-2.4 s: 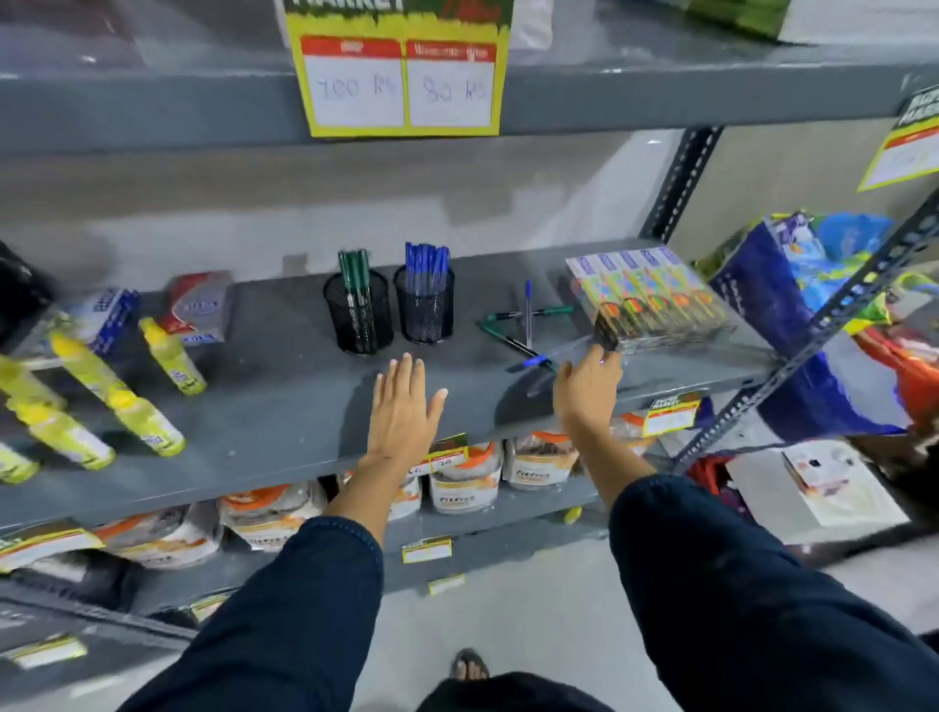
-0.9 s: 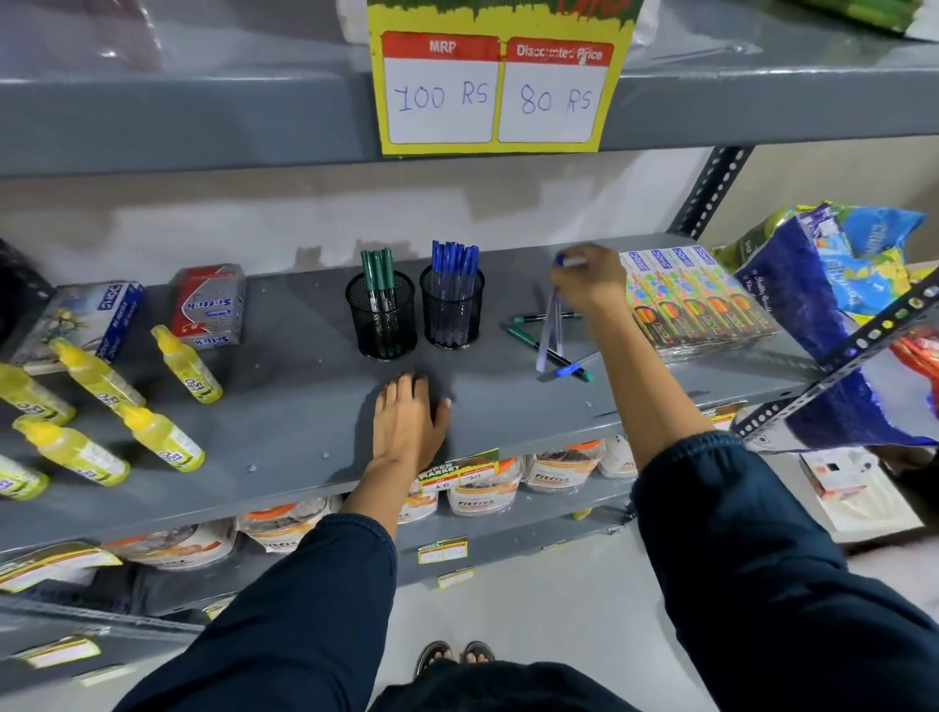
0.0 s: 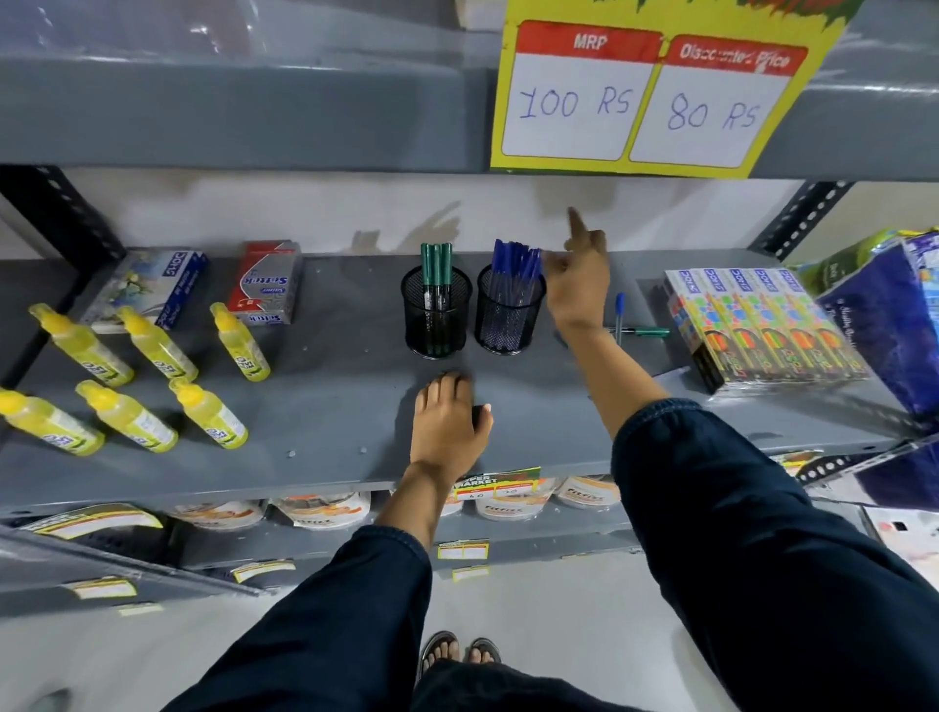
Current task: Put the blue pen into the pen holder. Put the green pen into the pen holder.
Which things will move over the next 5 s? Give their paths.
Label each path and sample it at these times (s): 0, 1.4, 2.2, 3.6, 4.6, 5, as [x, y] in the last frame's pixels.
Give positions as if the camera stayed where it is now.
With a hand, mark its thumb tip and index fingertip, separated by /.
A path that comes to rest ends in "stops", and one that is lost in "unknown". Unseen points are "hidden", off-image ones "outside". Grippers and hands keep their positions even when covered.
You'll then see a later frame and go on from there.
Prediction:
blue capped pen: hidden [567, 245] [484, 284] [484, 284] hidden hidden
blue capped pen: [619, 319] hidden hidden [495, 256] hidden hidden
green capped pen: [589, 358] [589, 358] [589, 358] hidden [583, 363] [571, 366]
right hand: [557, 256]/[573, 214] [568, 247]/[588, 178] [613, 290]/[614, 279] [504, 285]/[521, 256] [604, 378]/[601, 363] [587, 376]/[570, 356]

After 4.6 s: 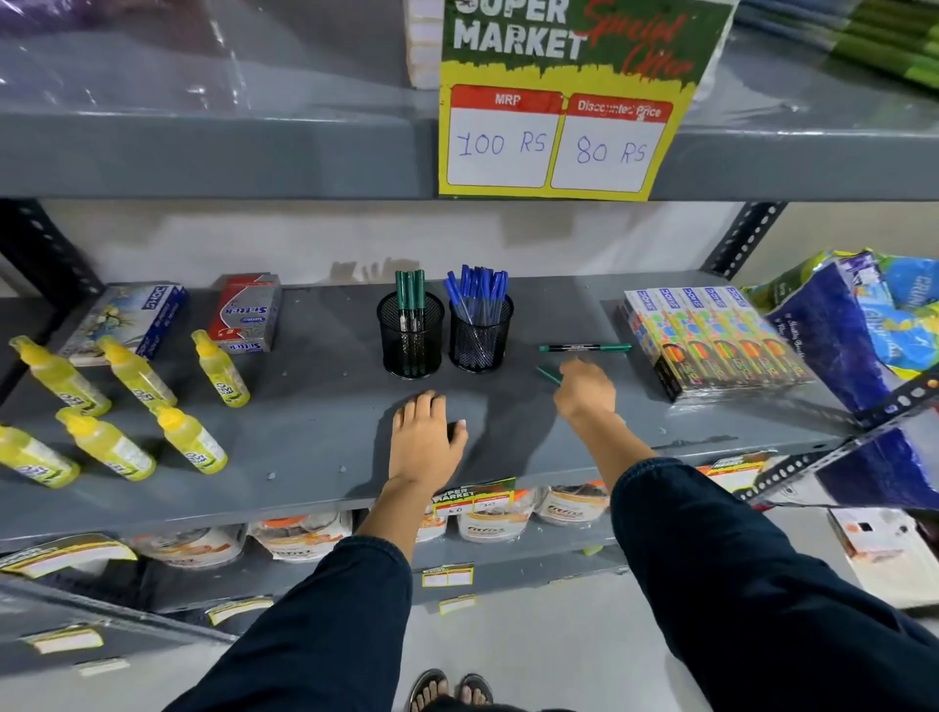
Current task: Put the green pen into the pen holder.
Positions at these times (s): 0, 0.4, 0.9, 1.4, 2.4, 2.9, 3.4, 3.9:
green capped pen: [553, 379] [541, 382] [442, 262] [419, 299] hidden hidden hidden hidden
green capped pen: [585, 348] [585, 348] [585, 348] [585, 348] [581, 355] [552, 411] [524, 342] [415, 281]
left hand: [457, 421]/[439, 400] [443, 423]/[426, 406] [414, 426]/[398, 411] [416, 430]/[399, 413] [469, 415]/[456, 396] [468, 414]/[455, 395] [421, 424]/[409, 409] [399, 429]/[386, 419]
right hand: [572, 390]/[569, 377] [555, 389]/[540, 372] [452, 252]/[459, 205] [429, 286]/[423, 245] [563, 366]/[550, 350] [561, 382]/[601, 371] [526, 311]/[530, 285] [414, 267]/[412, 225]

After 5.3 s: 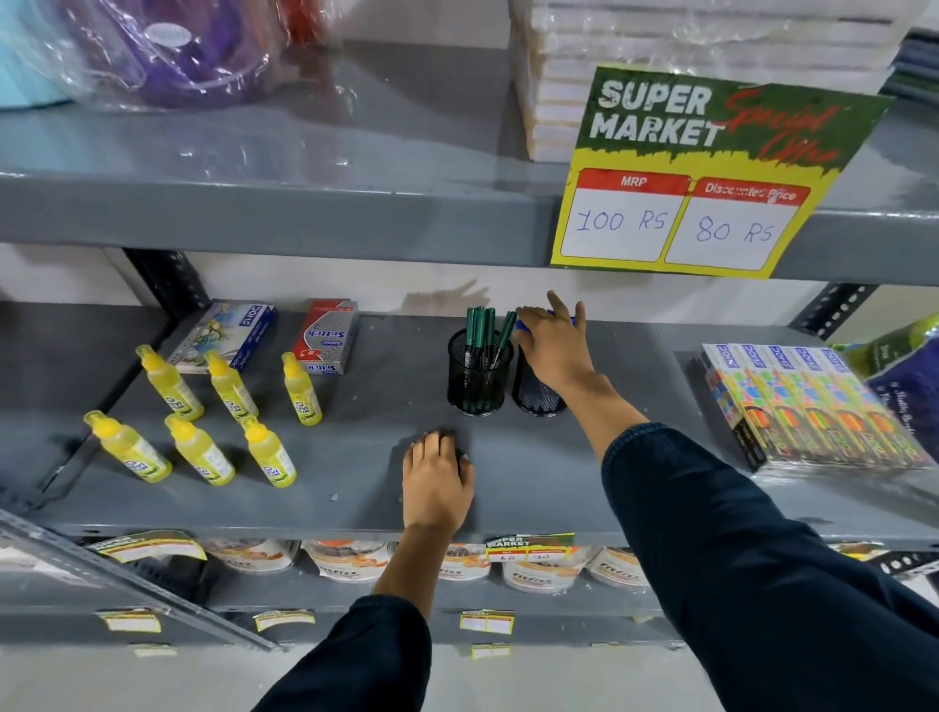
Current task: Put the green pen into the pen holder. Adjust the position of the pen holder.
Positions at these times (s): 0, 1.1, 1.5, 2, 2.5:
black mesh holder with green pens: [478, 373] [486, 378] [488, 389] [486, 439] [487, 475]
black mesh holder with blue pens: [538, 379] [556, 375] [562, 384] [570, 469] [578, 531]
left hand: [460, 456]/[449, 440] [516, 360]/[458, 323] [517, 369]/[455, 333] [520, 424]/[449, 376] [524, 464]/[446, 407]
right hand: [520, 328]/[521, 312] [528, 374]/[585, 335] [535, 381]/[566, 358] [542, 445]/[582, 409] [550, 486]/[585, 447]

